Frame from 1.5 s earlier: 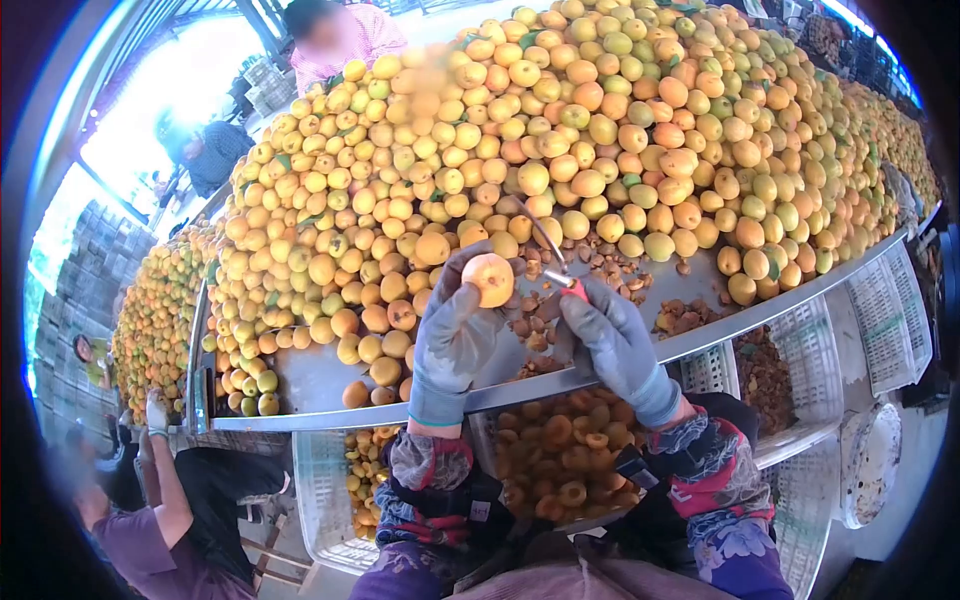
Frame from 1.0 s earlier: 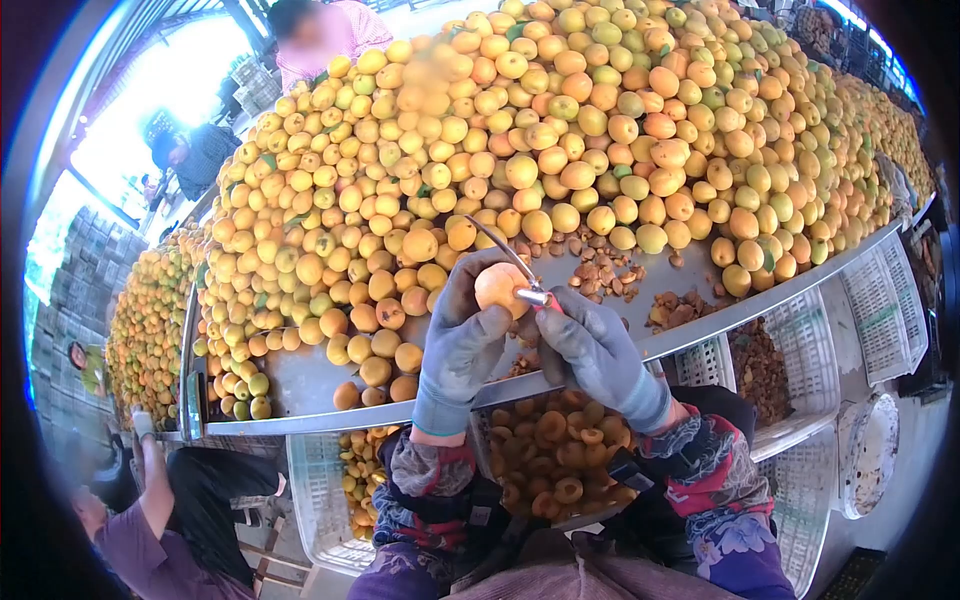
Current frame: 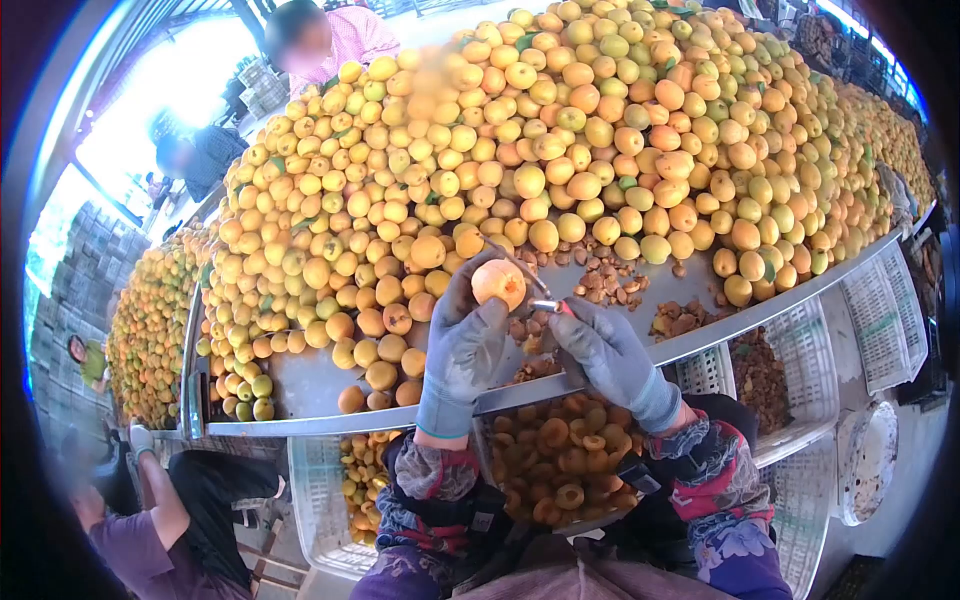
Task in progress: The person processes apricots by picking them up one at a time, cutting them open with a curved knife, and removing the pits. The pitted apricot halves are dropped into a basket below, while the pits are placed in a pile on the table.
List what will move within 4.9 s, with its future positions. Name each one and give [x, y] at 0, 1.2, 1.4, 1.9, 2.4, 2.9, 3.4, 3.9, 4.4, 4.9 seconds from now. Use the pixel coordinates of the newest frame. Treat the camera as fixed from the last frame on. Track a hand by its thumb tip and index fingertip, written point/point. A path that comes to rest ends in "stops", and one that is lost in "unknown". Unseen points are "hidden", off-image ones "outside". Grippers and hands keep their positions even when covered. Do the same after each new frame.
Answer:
curved knife with red handle: [546, 301] [536, 314] [530, 317] [529, 321] [531, 319] [543, 323] [557, 296] [597, 275] [608, 265] [595, 268]
orange apricot: [498, 285] [504, 274] [490, 274] [486, 278] [479, 272] [439, 274] [555, 316] [558, 326] [592, 308] [576, 308]
left hand: [493, 303]/[496, 252] [468, 275]/[495, 250] [466, 277]/[484, 251] [453, 270]/[491, 260] [430, 257]/[475, 254] [401, 259]/[459, 255] [519, 297]/[553, 306] [508, 288]/[540, 304] [538, 296]/[548, 285] [579, 340]/[562, 272]
right hand: [564, 316]/[550, 329] [531, 337]/[536, 334] [526, 338]/[537, 335] [527, 345]/[546, 333] [532, 344]/[551, 333] [541, 353]/[552, 335] [536, 347]/[558, 287] [612, 304]/[571, 299] [619, 286]/[590, 319] [612, 307]/[577, 325]

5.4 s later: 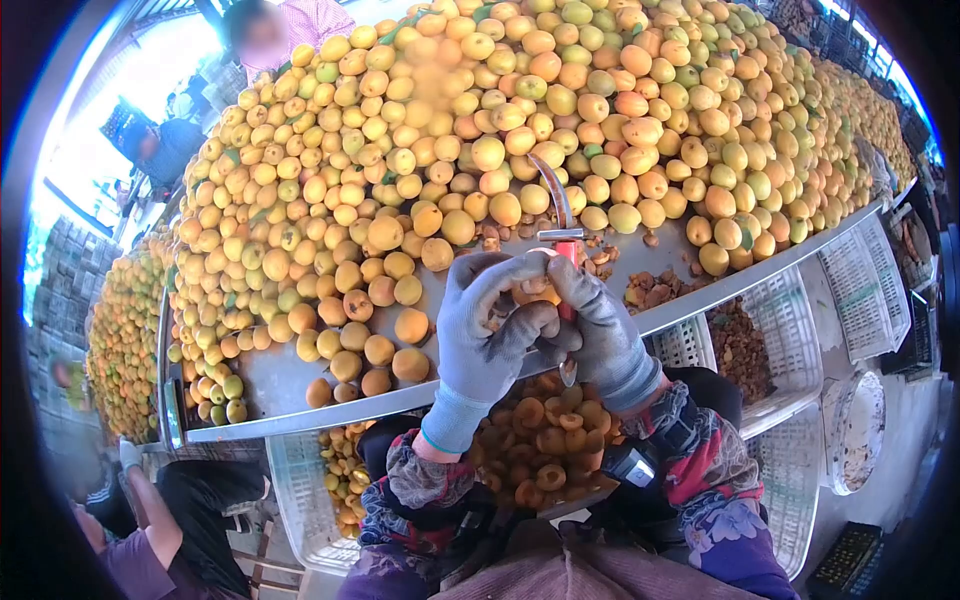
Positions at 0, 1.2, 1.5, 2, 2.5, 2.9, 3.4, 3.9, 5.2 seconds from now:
curved knife with red handle: [564, 234] [566, 311] [609, 235] [606, 222] [595, 217] [579, 221] [551, 238] [518, 273] [518, 251]
orange apricot: [535, 295] [564, 348] [557, 305] [550, 331] hidden hidden hidden hidden hidden
small yellow apricot: [408, 289] [408, 289] [408, 289] [408, 289] [408, 289] [397, 268] [446, 263] [480, 278] [486, 263]
left hand: [554, 314]/[524, 253] [491, 274]/[493, 250] [557, 321]/[554, 279] [557, 345]/[554, 300] [562, 382]/[569, 338] [419, 297]/[402, 272] [423, 251]/[444, 238] [461, 275]/[487, 249] [474, 246]/[498, 244]
right hand: [570, 260]/[534, 291] [570, 355]/[554, 344] [600, 277]/[581, 284] [609, 253]/[580, 269] [592, 246]/[569, 261] [575, 252]/[562, 265] [566, 255]/[536, 285] [533, 286]/[509, 316] [537, 265]/[514, 318]

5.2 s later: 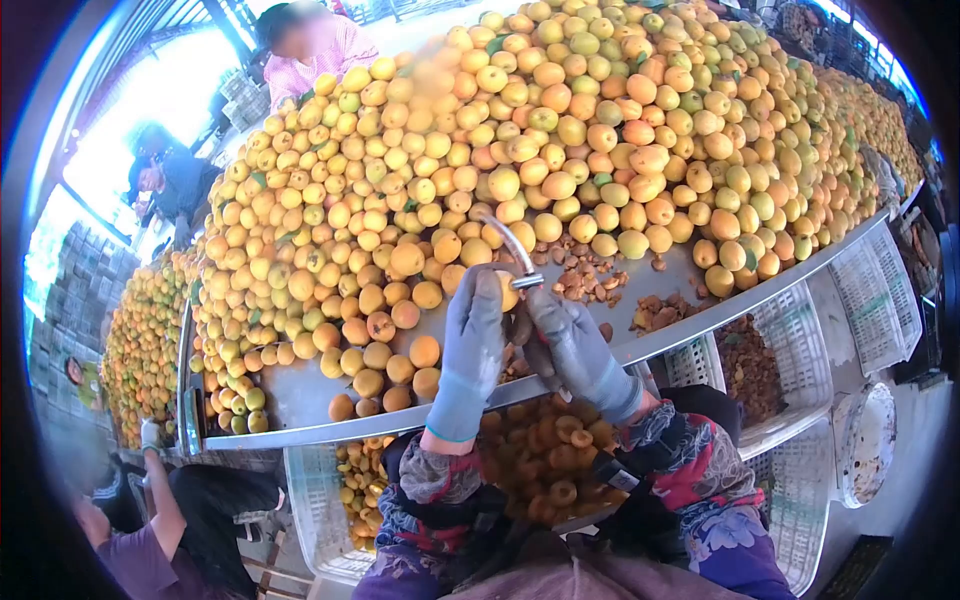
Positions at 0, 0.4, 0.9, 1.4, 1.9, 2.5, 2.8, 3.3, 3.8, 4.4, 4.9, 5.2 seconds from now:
curved knife with red handle: [530, 279] [561, 255] [524, 319] [515, 323] [525, 315] [522, 333] [522, 333] [515, 332] [514, 325] stops
small yellow apricot: [501, 289] [482, 286] [470, 304] [476, 303] [474, 312] [476, 311] [477, 311] [476, 310] [479, 294] [474, 286] [466, 282] [465, 286]
left hand: [490, 274]/[512, 272] [478, 283]/[485, 257] [465, 322]/[485, 265] [454, 318]/[495, 271] [479, 335]/[480, 272] [495, 338]/[480, 274] [485, 334]/[488, 276] [491, 331]/[485, 277] [462, 300]/[489, 276] [455, 289]/[473, 267] [441, 288]/[467, 266] [436, 276]/[463, 264]
right hand: [546, 291]/[526, 340] [557, 271]/[565, 279] [533, 339]/[525, 355] [528, 341]/[518, 361] [535, 334]/[523, 355] [530, 355]/[532, 367] [534, 357]/[523, 362] [515, 356]/[514, 361] [511, 347]/[514, 335] [505, 345]/[517, 334] [505, 344]/[525, 339] [503, 349]/[526, 340]

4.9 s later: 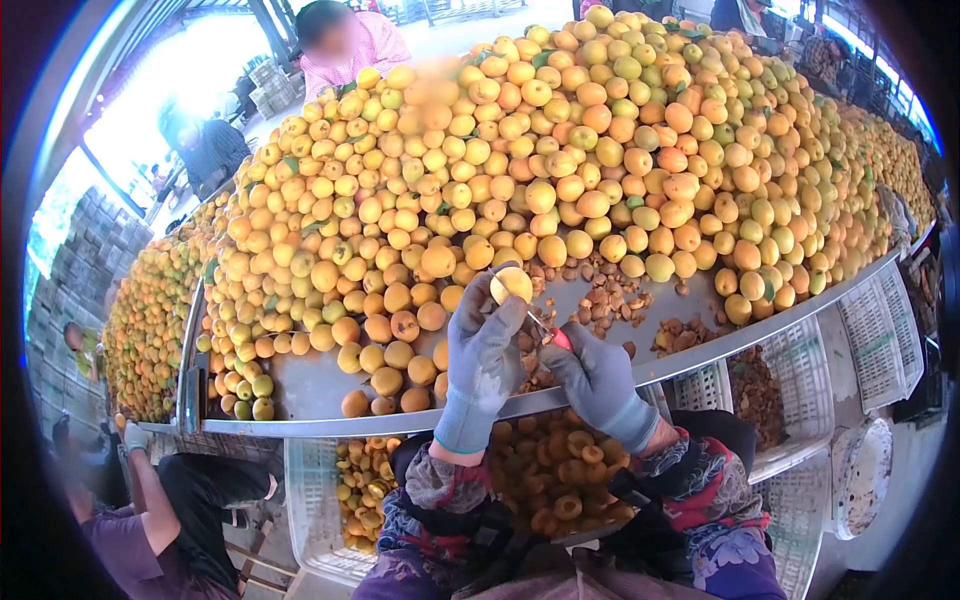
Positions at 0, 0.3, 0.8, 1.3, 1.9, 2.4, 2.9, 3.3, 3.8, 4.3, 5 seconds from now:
curved knife with red handle: [547, 331] [546, 335] [542, 339] [600, 276] [675, 245] [612, 270] [606, 269] [591, 282] [578, 293] [613, 259] [615, 259]
small yellow apricot: [511, 288] [509, 292] [502, 297] [502, 296] [570, 302] [584, 319] [574, 315] [569, 327] [574, 343] [529, 331] hidden
left hand: [489, 291]/[512, 273] [483, 279]/[508, 270] [465, 276]/[508, 276] [466, 279]/[511, 268] [570, 315]/[568, 280] [586, 339]/[593, 284] [592, 339]/[573, 292] [591, 346]/[574, 305] [579, 366]/[577, 317] [496, 307]/[534, 290] [357, 417]/[342, 394]
right hand: [542, 353]/[558, 350] [539, 357]/[559, 350] [535, 359]/[550, 357] [606, 292]/[587, 325] [673, 262]/[650, 290] [611, 297]/[597, 305] [603, 296]/[583, 298] [592, 310]/[573, 321] [584, 334]/[585, 336] [608, 300]/[615, 296] [612, 291]/[604, 292]

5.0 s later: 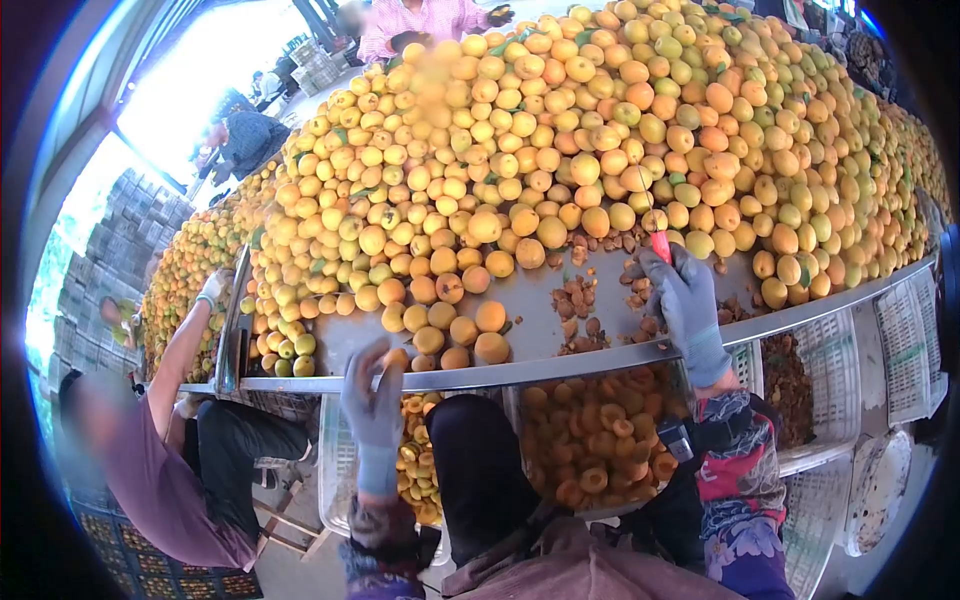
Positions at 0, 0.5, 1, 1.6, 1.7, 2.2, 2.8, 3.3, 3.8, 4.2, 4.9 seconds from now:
curved knife with red handle: [654, 228] [650, 228] [624, 245] [597, 264] [598, 264] [592, 273] [598, 269] [603, 273] [594, 285] [592, 290] [598, 276]
large yellow-orange apricot: [485, 226] [482, 218] [557, 264] [572, 266] [571, 268] [564, 272] [572, 264] [555, 254] [557, 256] [555, 256] [570, 242]
left hand: [396, 369]/[384, 346] [494, 245]/[487, 210] [528, 244]/[560, 228] [560, 259]/[577, 241] [562, 263]/[579, 243] [564, 268]/[568, 248] [585, 267]/[577, 245] [545, 263]/[549, 220] [556, 272]/[554, 221] [557, 273]/[550, 222] [561, 244]/[566, 223]
right hand: [650, 259]/[643, 260] [648, 249]/[635, 255] [639, 270]/[611, 293] [615, 285]/[586, 302] [611, 284]/[588, 305] [598, 297]/[581, 300] [596, 292]/[609, 288] [614, 297]/[592, 295] [603, 308]/[592, 311] [598, 311]/[592, 309] [600, 296]/[599, 299]

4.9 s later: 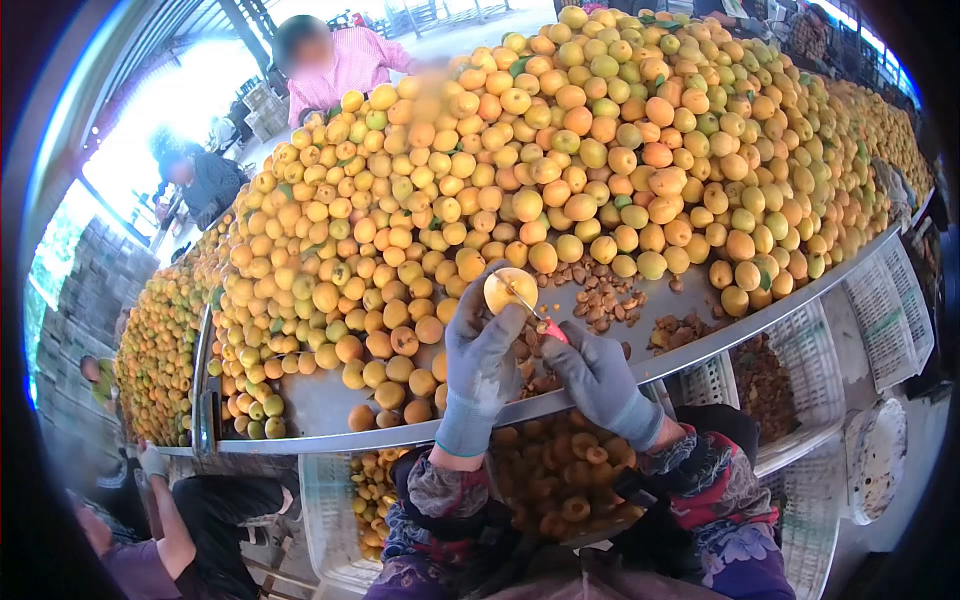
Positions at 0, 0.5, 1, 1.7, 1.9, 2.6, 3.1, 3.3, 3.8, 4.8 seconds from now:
curved knife with red handle: [543, 322] [535, 328] [530, 337] [550, 328] [554, 284] [564, 281] [567, 286] [571, 306] [555, 352] [673, 279]
large yellow-orange apricot: [510, 292] [495, 289] [483, 294] [450, 297] [527, 318] [548, 336] [540, 337] [513, 327] [520, 324] [584, 359]
left hand: [499, 298]/[505, 273] [461, 285]/[493, 270] [446, 286]/[491, 278] [413, 284]/[472, 276] [523, 317]/[515, 276] [533, 325]/[549, 300] [502, 308]/[538, 314] [481, 303]/[530, 303] [495, 306]/[521, 305] [598, 385]/[596, 332]
right hand: [545, 345]/[547, 344] [535, 353]/[553, 350] [532, 360]/[557, 354] [560, 345]/[564, 352] [561, 315]/[547, 299] [553, 318]/[539, 306] [547, 330]/[547, 318] [576, 346]/[555, 342] [571, 379]/[566, 358] [640, 296]/[611, 302]

